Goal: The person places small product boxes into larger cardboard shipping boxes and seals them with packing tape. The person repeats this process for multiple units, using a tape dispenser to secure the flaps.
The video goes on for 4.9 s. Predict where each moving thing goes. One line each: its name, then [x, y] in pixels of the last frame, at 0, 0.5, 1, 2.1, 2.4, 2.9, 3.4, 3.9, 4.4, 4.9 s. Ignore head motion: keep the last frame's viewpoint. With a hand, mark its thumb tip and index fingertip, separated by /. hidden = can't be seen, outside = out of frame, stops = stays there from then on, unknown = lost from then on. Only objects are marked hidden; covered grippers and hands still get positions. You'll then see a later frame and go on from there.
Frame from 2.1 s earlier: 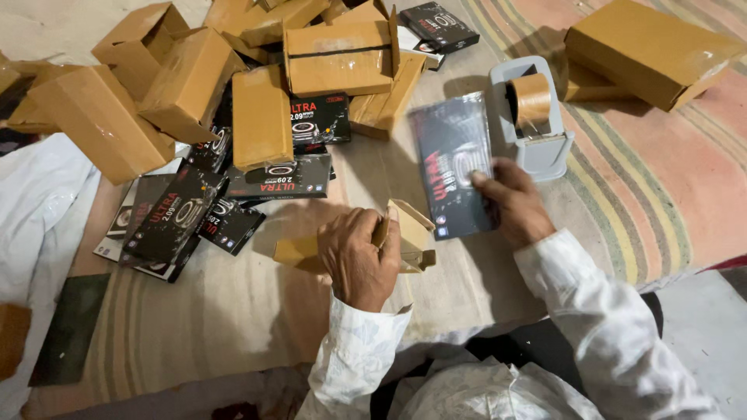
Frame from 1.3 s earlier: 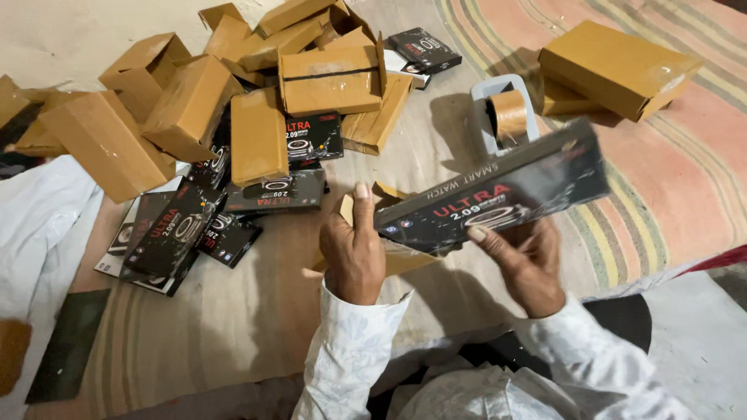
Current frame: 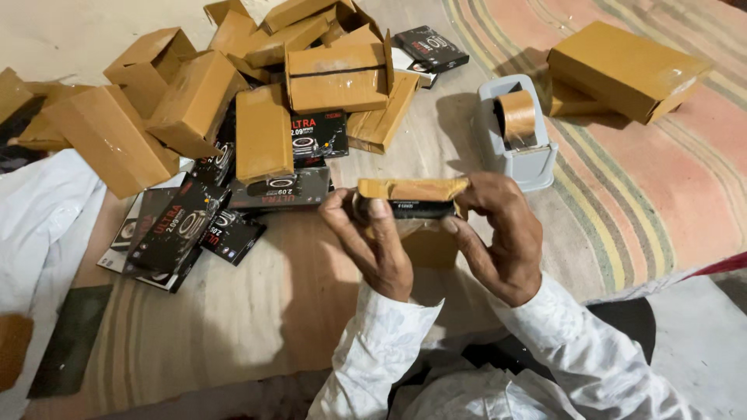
black ULTRA smartwatch box: [418, 209] [435, 213] [456, 204] hidden hidden hidden hidden hidden hidden hidden
slim brown cardboard box with end flap: [416, 228] [430, 230] [445, 225] [443, 227] [439, 225] [437, 213] [419, 226] stops
left hand: [378, 206]/[357, 196] [412, 211]/[401, 202] [431, 199]/[395, 174] [419, 207]/[421, 199] [474, 237]/[415, 196] [469, 243]/[476, 164] [509, 202]/[469, 185] [503, 182]/[467, 187] [476, 203]/[465, 188] [478, 194]/[465, 186]
right hand: [452, 224]/[468, 203] [451, 230]/[451, 200] [473, 219]/[489, 191] [481, 217]/[478, 204] [498, 234]/[470, 215] [534, 240]/[528, 216] [551, 136]/[558, 138] [518, 114]/[542, 120] [538, 156]/[536, 174] [539, 159]/[535, 176]

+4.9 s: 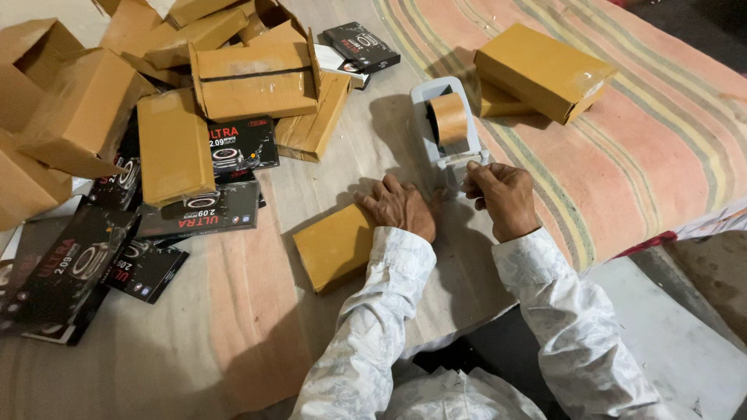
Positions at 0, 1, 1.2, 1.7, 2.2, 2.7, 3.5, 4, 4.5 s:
slim brown cardboard box with end flap: [355, 238] [351, 234] [350, 237] [338, 264] [341, 264] [355, 242] [350, 255] [347, 268] [366, 274]
left hand: [417, 201]/[404, 192] [436, 188]/[404, 195] [424, 202]/[404, 187] [416, 274]/[351, 225] [412, 293]/[363, 218] [408, 252]/[321, 197] [348, 245]/[313, 228] [343, 252]/[313, 247] [340, 279]/[341, 244]
right hand: [473, 164]/[470, 181] [459, 198]/[461, 208] [466, 199]/[467, 213] [404, 262]/[410, 270] [398, 259]/[419, 234] [397, 254]/[400, 222] [361, 252]/[368, 215] [362, 236]/[370, 232] [402, 230]/[378, 223]

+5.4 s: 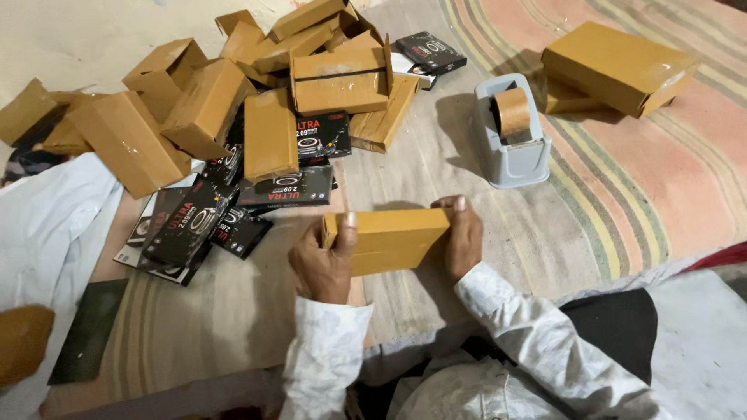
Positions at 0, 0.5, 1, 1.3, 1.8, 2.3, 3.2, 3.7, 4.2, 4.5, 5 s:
slim brown cardboard box with end flap: [391, 239] [410, 226] [413, 217] [416, 217] [409, 221] [402, 220] [412, 221] [488, 217] [629, 51] [610, 49] [610, 49]
left hand: [356, 222]/[340, 232] [350, 227]/[361, 228] [432, 207]/[396, 201] [404, 208]/[363, 198] [375, 213]/[342, 209] [366, 222]/[366, 231] [354, 237]/[357, 239] [347, 240]/[370, 243] [377, 233]/[377, 246] [383, 229]/[379, 238] [415, 111]/[395, 89]
right hand: [463, 200]/[438, 209] [477, 193]/[467, 209] [470, 185]/[464, 206] [468, 182]/[463, 205] [464, 185]/[462, 209] [467, 191]/[463, 211] [471, 192]/[465, 207] [568, 256]/[563, 227] [688, 58]/[667, 83] [567, 173]/[563, 194] [473, 222]/[478, 222]

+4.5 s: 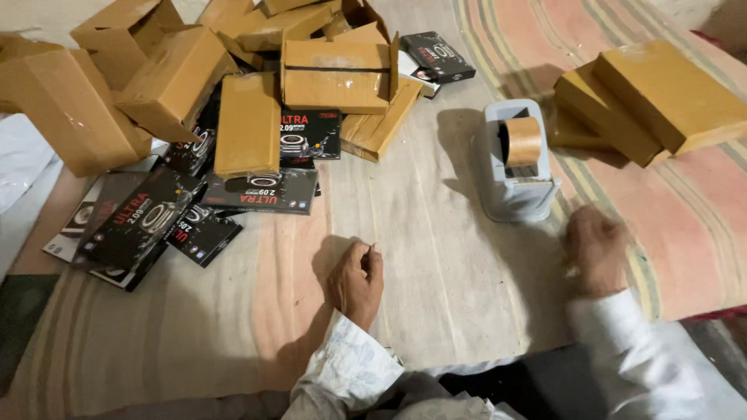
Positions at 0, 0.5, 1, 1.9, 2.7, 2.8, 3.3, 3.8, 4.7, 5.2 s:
brown cardboard box with long top flaps: [338, 75] [344, 71] [460, 193] [439, 289] [451, 261] [453, 268] [447, 261] [445, 265] [448, 250] [440, 249]
black ULTRA smartwatch box: [259, 190] [259, 190] [259, 190] [259, 190] [259, 190] [259, 190] [270, 193] [271, 224] [475, 242] [465, 244]
left hand: [377, 248]/[371, 256] [425, 119]/[407, 91] [439, 252]/[436, 250] [444, 355]/[423, 277] [450, 315]/[409, 295] [448, 303]/[414, 307] [287, 208]/[272, 215] [284, 250]/[282, 238] [463, 295]/[480, 189] [448, 290]/[474, 205]
right hand: [581, 213]/[573, 234] [477, 253]/[482, 254] [520, 245]/[509, 244] [482, 354]/[472, 312] [471, 283]/[487, 263] [471, 288]/[475, 253] [451, 299]/[471, 219] [446, 309]/[465, 215] [484, 273]/[487, 217] [491, 253]/[499, 202]

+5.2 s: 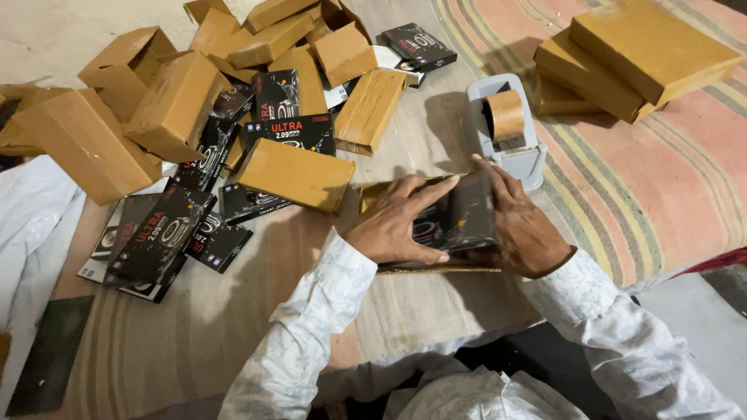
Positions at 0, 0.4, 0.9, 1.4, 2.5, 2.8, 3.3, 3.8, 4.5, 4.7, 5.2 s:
brown cardboard box with long top flaps: [426, 228] [407, 225] [402, 224] [401, 238] [411, 235] [411, 240] [411, 237] [410, 240] [407, 213] stops
black ULTRA smartwatch box: [438, 216] [416, 223] [415, 232] [399, 224] [399, 224] [399, 224] hidden hidden hidden hidden hidden
left hand: [439, 265]/[452, 180] [425, 262]/[436, 199] [421, 253]/[414, 220] [378, 244]/[338, 211] [371, 213]/[352, 199] [403, 220]/[346, 178] [408, 239]/[375, 195] [426, 261]/[390, 202] [455, 241]/[416, 189] [469, 220]/[416, 185] [493, 178]/[458, 153]
right hand: [477, 225]/[477, 175] [492, 241]/[474, 180] [492, 220]/[498, 172] [445, 266]/[440, 238] [456, 248]/[446, 220] [457, 240]/[480, 189] [453, 247]/[456, 207] [460, 239]/[462, 206] [504, 224]/[494, 207] [539, 160]/[545, 148] [501, 137]/[517, 146]

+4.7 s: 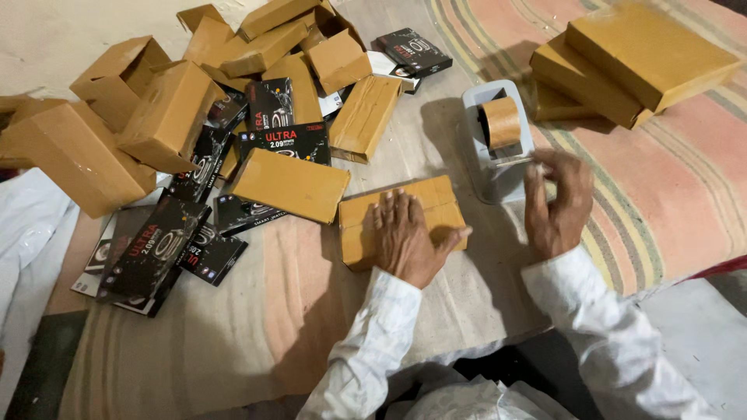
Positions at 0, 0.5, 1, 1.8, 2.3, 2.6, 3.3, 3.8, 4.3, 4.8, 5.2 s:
brown cardboard box with long top flaps: [403, 222] [398, 225] [397, 224] [395, 226] [393, 223] [395, 225] [397, 223] [404, 244] [410, 255] stops
left hand: [464, 230]/[410, 194] [487, 187]/[452, 162] [494, 181]/[453, 180] [485, 183]/[455, 189] [491, 181]/[465, 186] [499, 175]/[472, 188] [509, 189]/[470, 166] [394, 237]/[386, 207] [368, 251]/[357, 211] [363, 242]/[347, 212] [385, 243]/[351, 212]
right hand: [533, 171]/[539, 159] [495, 146]/[511, 154] [515, 154]/[522, 168] [515, 168]/[512, 186] [508, 185]/[510, 206] [510, 187]/[511, 209] [510, 220]/[514, 240] [495, 260]/[505, 285] [384, 244]/[405, 262] [391, 243]/[417, 246] [395, 242]/[420, 247]

